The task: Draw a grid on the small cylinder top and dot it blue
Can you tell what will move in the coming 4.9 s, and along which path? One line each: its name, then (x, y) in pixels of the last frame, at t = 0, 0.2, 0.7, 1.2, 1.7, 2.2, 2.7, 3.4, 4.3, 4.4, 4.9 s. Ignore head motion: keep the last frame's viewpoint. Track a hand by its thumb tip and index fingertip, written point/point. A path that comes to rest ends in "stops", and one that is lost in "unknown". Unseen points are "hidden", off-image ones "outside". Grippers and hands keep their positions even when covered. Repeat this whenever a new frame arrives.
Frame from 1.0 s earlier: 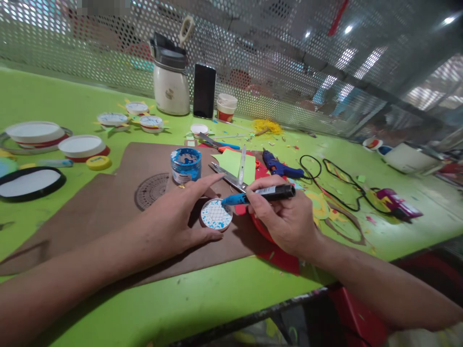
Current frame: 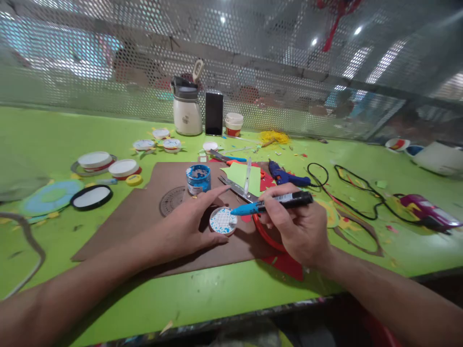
small cylinder with white gridded top: (223, 222) (221, 221) (221, 220) (217, 214) (217, 217) (219, 222) stops
black marker with blue tip: (271, 204) (272, 203) (277, 190) (282, 174) (275, 189) (263, 195) (258, 199) (254, 200) (260, 200) stops
left hand: (227, 234)/(229, 189) (226, 235)/(231, 193) (226, 234)/(229, 187) (222, 230)/(221, 183) (225, 233)/(223, 184) (234, 246)/(226, 184) (224, 230)/(227, 184) (228, 236)/(228, 184) (231, 238)/(230, 186) (232, 242)/(230, 186) (226, 231)/(232, 186)
right hand: (260, 201)/(259, 208) (262, 197)/(263, 205) (274, 181)/(271, 194) (277, 170)/(271, 171) (272, 179)/(269, 193) (257, 186)/(256, 200) (246, 195)/(250, 204) (243, 198)/(243, 206) (247, 199)/(250, 204) (246, 200)/(248, 206) (246, 196)/(249, 206)

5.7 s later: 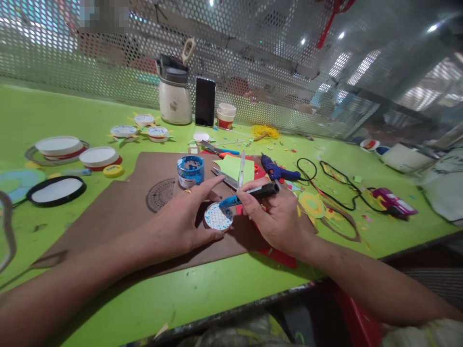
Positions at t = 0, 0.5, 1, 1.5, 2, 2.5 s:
black marker with blue tip: (250, 196) (257, 195) (252, 196) (257, 196) (275, 188) (288, 164)
right hand: (239, 192)/(238, 202) (244, 191)/(246, 199) (239, 193)/(240, 205) (242, 191)/(244, 201) (260, 181)/(258, 192) (268, 170)/(266, 157)

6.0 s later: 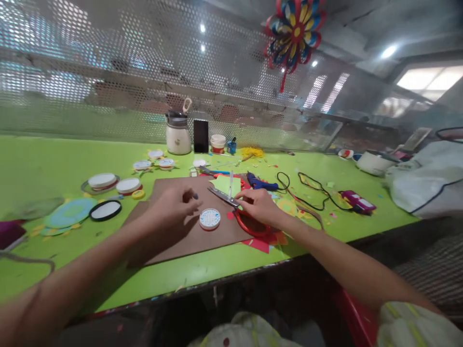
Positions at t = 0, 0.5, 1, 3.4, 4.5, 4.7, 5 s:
small cylinder with white gridded top: (210, 219) (210, 219) (210, 219) (211, 216) (203, 199) (202, 196) (210, 203)
large scissors with red and yellow handles: (238, 207) (238, 207) (238, 207) (238, 207) (248, 210) (248, 201) (241, 183)
left hand: (202, 204)/(198, 200) (186, 162)/(180, 183) (174, 188)/(179, 179) (211, 234)/(213, 212) (210, 210)/(210, 204) (208, 209)/(209, 202) (210, 220)/(216, 201)
right hand: (236, 202)/(233, 202) (237, 184)/(241, 198) (240, 190)/(235, 184) (248, 196)/(244, 194) (253, 221)/(240, 209) (251, 216)/(239, 206) (236, 198)/(231, 188)

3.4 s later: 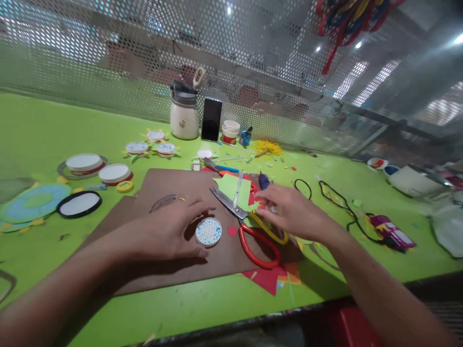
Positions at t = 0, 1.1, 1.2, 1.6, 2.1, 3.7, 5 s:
small cylinder with white gridded top: (208, 231) (200, 214) (200, 211) (209, 222) (217, 231) (158, 172) (167, 204)
large scissors with red and yellow handles: (242, 216) (256, 226) (259, 218) (254, 197) (242, 207) hidden (260, 230)
left hand: (205, 253)/(212, 220) (208, 227)/(209, 214) (206, 226)/(208, 213) (207, 242)/(218, 214) (215, 248)/(226, 195) (167, 197)/(158, 147) (167, 227)/(181, 168)
right hand: (259, 209)/(254, 203) (260, 242)/(245, 220) (261, 242)/(246, 221) (246, 223)/(239, 200) (218, 233)/(221, 207) unknown

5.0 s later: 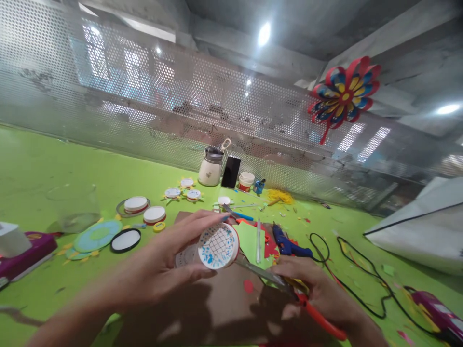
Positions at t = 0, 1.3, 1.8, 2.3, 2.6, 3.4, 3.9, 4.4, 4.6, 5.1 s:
left hand: (208, 266)/(224, 218) (207, 273)/(227, 222) (205, 269)/(226, 220) (213, 281)/(229, 223) (210, 274)/(230, 227) (210, 270)/(228, 224) stops
right hand: (282, 330)/(263, 288) (274, 302)/(264, 297) (275, 302)/(262, 293) (272, 295)/(262, 292) (270, 296)/(268, 298) (271, 291)/(263, 289) (271, 293)/(261, 284) (269, 294)/(260, 282) (269, 293)/(260, 283) (273, 292)/(261, 287)

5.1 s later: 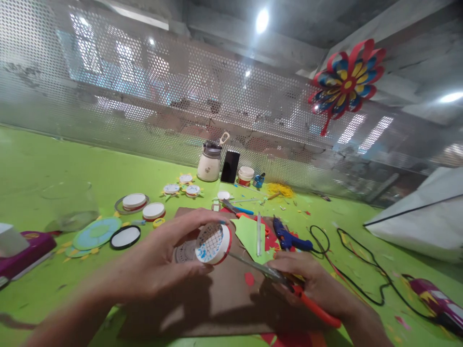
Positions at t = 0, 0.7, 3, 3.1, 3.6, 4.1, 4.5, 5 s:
small cylinder with white gridded top: (213, 243) (214, 243) (209, 231) (209, 233) (209, 246) (210, 245) stops
large scissors with red and yellow handles: (279, 277) (280, 278) hidden (275, 281) (285, 288) (282, 284) stops
left hand: (206, 267)/(224, 219) (209, 266)/(227, 220) (204, 249)/(214, 206) (208, 251)/(216, 203) (207, 270)/(218, 206) (209, 266)/(221, 204) (212, 265)/(225, 205) (212, 263)/(223, 201)

